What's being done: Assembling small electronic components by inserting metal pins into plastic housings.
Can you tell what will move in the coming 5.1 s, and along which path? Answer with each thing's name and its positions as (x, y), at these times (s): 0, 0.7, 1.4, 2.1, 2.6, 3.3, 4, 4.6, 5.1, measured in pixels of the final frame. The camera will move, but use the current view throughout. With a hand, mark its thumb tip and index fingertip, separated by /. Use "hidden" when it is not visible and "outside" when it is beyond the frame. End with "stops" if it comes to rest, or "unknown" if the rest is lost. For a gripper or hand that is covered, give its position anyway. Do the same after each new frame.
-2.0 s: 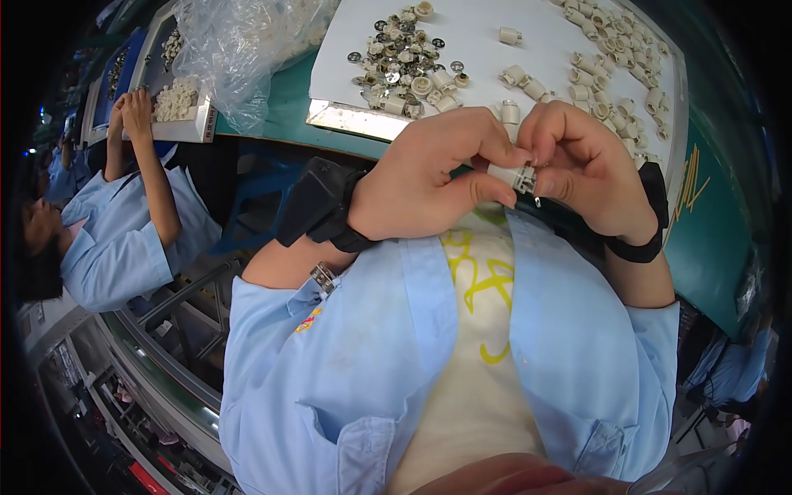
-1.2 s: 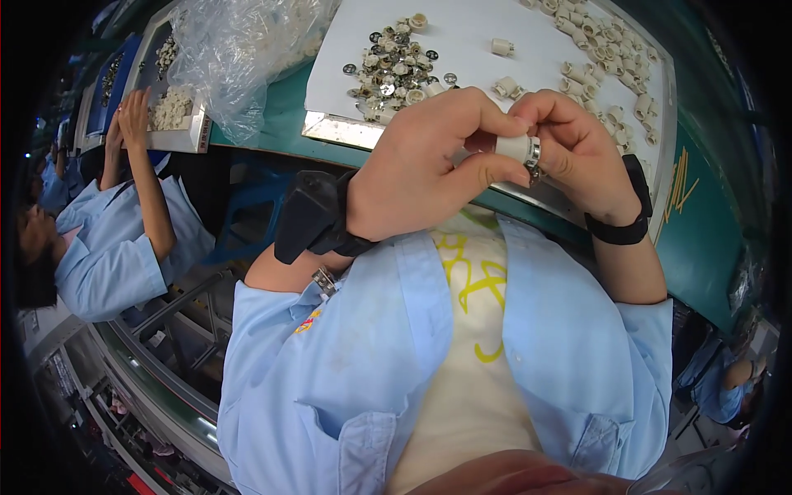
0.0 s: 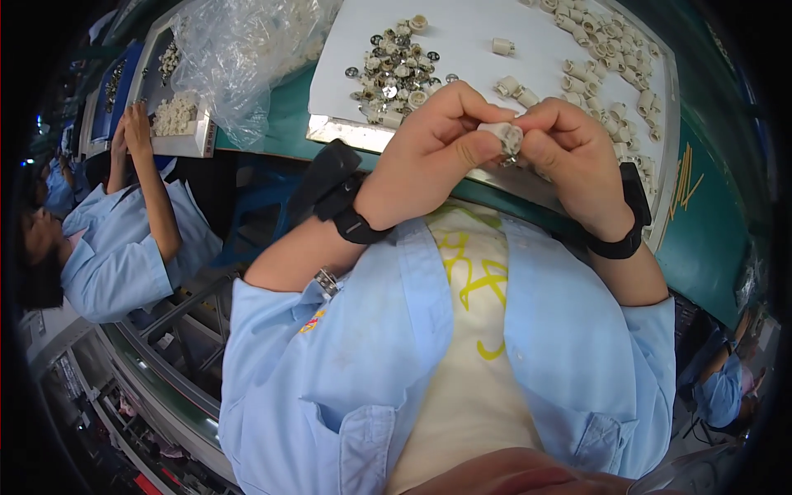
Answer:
white socket with metal insert: (501, 139) (506, 172) (520, 166) outside outside (530, 102) (515, 124) (516, 134) (508, 141)
left hand: (507, 160)/(508, 127) (496, 184)/(502, 94) (515, 181)/(530, 97) (410, 94)/(415, 79) (398, 100)/(403, 82) (505, 105)/(513, 79) (497, 150)/(495, 96) (499, 177)/(494, 133) (492, 178)/(481, 145)
right hand: (522, 153)/(512, 138) (520, 210)/(495, 151) (505, 196)/(511, 143) outside outside (535, 146)/(550, 97) (530, 162)/(550, 135) (532, 152)/(548, 124) (513, 165)/(521, 121)

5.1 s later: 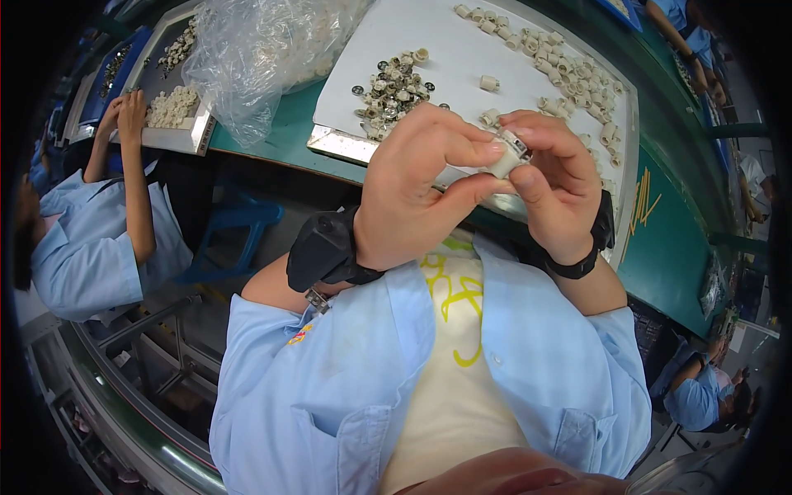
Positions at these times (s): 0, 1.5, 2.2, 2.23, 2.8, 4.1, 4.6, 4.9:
white plastic housing: hidden hidden hidden hidden (402, 126) hidden hidden (475, 132)
left hand: (490, 187)/(489, 155) (426, 137)/(425, 116) (429, 122)/(427, 106) (433, 124)/(430, 107) (412, 130)/(415, 116) (489, 118)/(496, 113) (493, 122)/(499, 124) (495, 131)/(495, 119)
right hand: (510, 174)/(519, 139) (588, 24)/(599, 28) (488, 100)/(480, 78) (486, 106)/(477, 82) (450, 89)/(444, 71) (512, 106)/(488, 94) (520, 128)/(512, 105) (516, 121)/(507, 110)

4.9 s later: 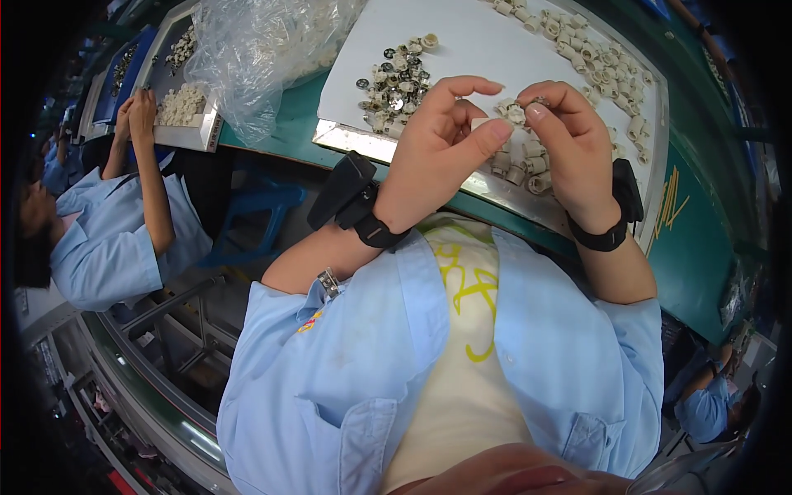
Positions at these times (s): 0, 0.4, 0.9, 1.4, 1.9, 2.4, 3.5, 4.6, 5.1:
white plastic housing: (481, 127) hidden hidden hidden hidden (489, 152) (490, 154) (495, 162) (497, 166)
metal contact insert with disc: (520, 111) (505, 110) (507, 130) (510, 138) (512, 137) (515, 152) (511, 155) (517, 169) (519, 171)
left hand: (502, 127)/(504, 112) (495, 117)/(497, 102) (494, 133)/(506, 129) (497, 139)/(510, 140) (498, 138)/(508, 145) (500, 153)/(507, 156) (499, 166)/(507, 134) (496, 175)/(502, 139) (496, 180)/(504, 145)
right hand: (528, 116)/(518, 102) (519, 127)/(516, 111) (522, 134)/(517, 117) (517, 146)/(506, 130) (520, 143)/(507, 131) (518, 169)/(509, 145) (513, 179)/(525, 157) (526, 184)/(536, 167) (525, 187)/(538, 172)

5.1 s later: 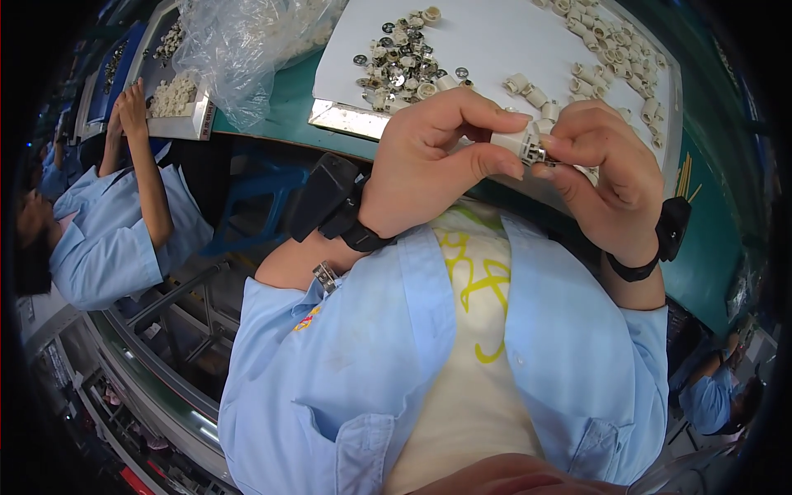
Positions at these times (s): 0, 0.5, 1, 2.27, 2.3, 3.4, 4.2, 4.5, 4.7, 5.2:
white plastic housing: (510, 145) (512, 148) (509, 146) (514, 97) (514, 78) hidden hidden hidden hidden hidden
metal contact insert with disc: (535, 151) (538, 154) (534, 151) (533, 89) (533, 70) hidden hidden hidden hidden hidden
white plastic housing: hidden hidden hidden hidden hidden (429, 86) (398, 102) (390, 109) (416, 108) (488, 112)
metal contact insert with disc: hidden hidden hidden hidden hidden hidden hidden hidden (504, 77) (531, 98)
left hand: (509, 160)/(517, 122) (512, 165)/(522, 127) (512, 164)/(518, 130) (516, 125)/(503, 80) (508, 115)/(494, 72) (423, 80)/(429, 68) (399, 109)/(399, 91) (396, 109)/(401, 90) (427, 104)/(434, 93) (525, 110)/(525, 119)
right hand: (541, 169)/(556, 153) (544, 172)/(564, 159) (536, 173)/(554, 163) (535, 107)/(515, 75) (538, 74)/(522, 50) (536, 11)/outside (476, 85)/(467, 64) (476, 72)/(474, 65) (507, 68)/(495, 64) (554, 107)/(541, 89)

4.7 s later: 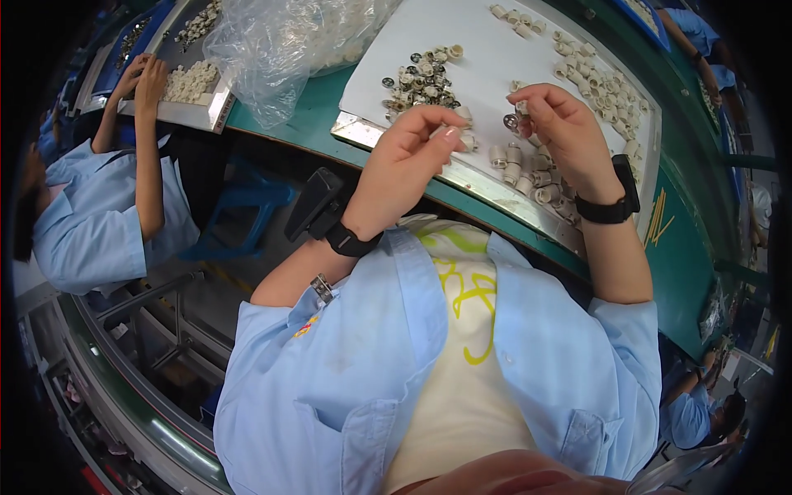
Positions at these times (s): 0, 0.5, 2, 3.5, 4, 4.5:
white plastic housing: (442, 134) (504, 144) hidden (510, 168) (519, 170) (518, 174)
metal contact insert with disc: (516, 116) (541, 136) (542, 154) (531, 175) (532, 170) (538, 178)
left hand: (453, 131)/(458, 123) (536, 146)/(533, 153) (531, 155)/(532, 167) (517, 182)/(517, 148) (514, 183)/(516, 159) (515, 184)/(522, 155)
right hand: (521, 109)/(510, 104) (560, 145)/(549, 129) (553, 157)/(553, 148) (539, 191)/(537, 160) (531, 186)/(536, 160) (539, 195)/(544, 163)

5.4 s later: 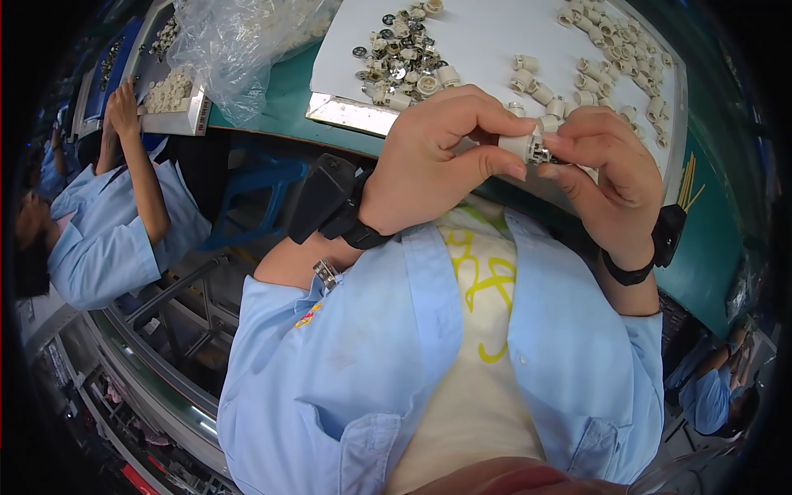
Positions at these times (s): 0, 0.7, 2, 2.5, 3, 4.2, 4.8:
white plastic housing: (515, 148) hidden (514, 174) (509, 180) (511, 150) (517, 138) (508, 138)
metal contact insert with disc: (538, 151) (540, 159) (532, 178) (525, 184) (531, 152) (532, 144) (525, 143)
right hand: (546, 171)/(554, 147) (548, 180)/(556, 156) (539, 196)/(551, 168) (530, 187)/(542, 171) (539, 146)/(532, 132) (505, 172)/(505, 121) (524, 175)/(535, 157)

